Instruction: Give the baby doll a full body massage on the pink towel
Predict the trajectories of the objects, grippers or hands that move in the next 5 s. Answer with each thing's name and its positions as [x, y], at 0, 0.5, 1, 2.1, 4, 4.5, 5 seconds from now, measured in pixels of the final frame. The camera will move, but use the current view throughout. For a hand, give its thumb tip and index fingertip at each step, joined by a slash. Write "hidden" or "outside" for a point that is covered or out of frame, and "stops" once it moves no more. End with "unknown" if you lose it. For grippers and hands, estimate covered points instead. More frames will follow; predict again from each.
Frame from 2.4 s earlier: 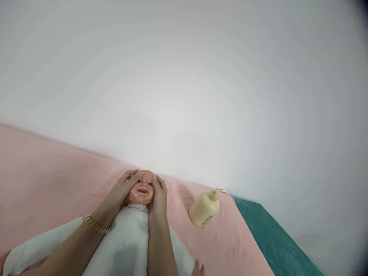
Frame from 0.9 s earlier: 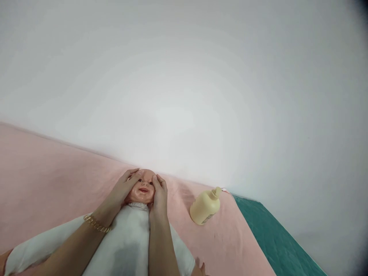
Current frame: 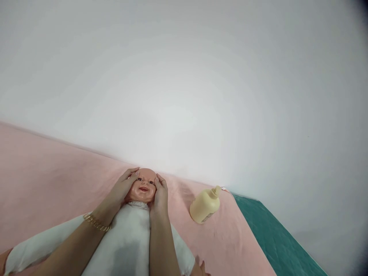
left hand: [142, 172]/[140, 170] [142, 170]/[141, 172] [145, 172]/[140, 171] [144, 171]/[140, 171] [139, 191]/[134, 173] [137, 190]/[130, 173] [133, 188]/[131, 174]
right hand: [155, 177]/[156, 175] [157, 175]/[156, 175] [152, 177]/[156, 175] [153, 175]/[156, 174] [145, 196]/[159, 180] [152, 192]/[160, 179] [153, 190]/[160, 179]

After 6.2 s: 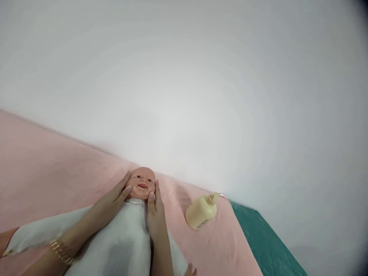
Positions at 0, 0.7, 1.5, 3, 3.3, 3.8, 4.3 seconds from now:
right hand: [152, 190]/[157, 181] [141, 194]/[157, 180] [154, 189]/[157, 181] [148, 191]/[157, 180] [143, 194]/[158, 179] [150, 191]/[157, 180] [154, 188]/[157, 180]

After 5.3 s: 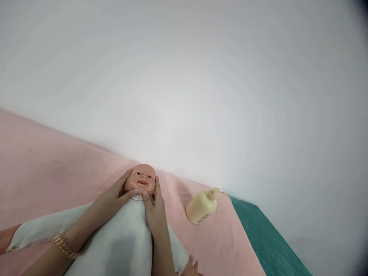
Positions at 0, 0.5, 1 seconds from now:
right hand: [145, 190]/[157, 176] [154, 186]/[158, 176] [144, 190]/[157, 176]

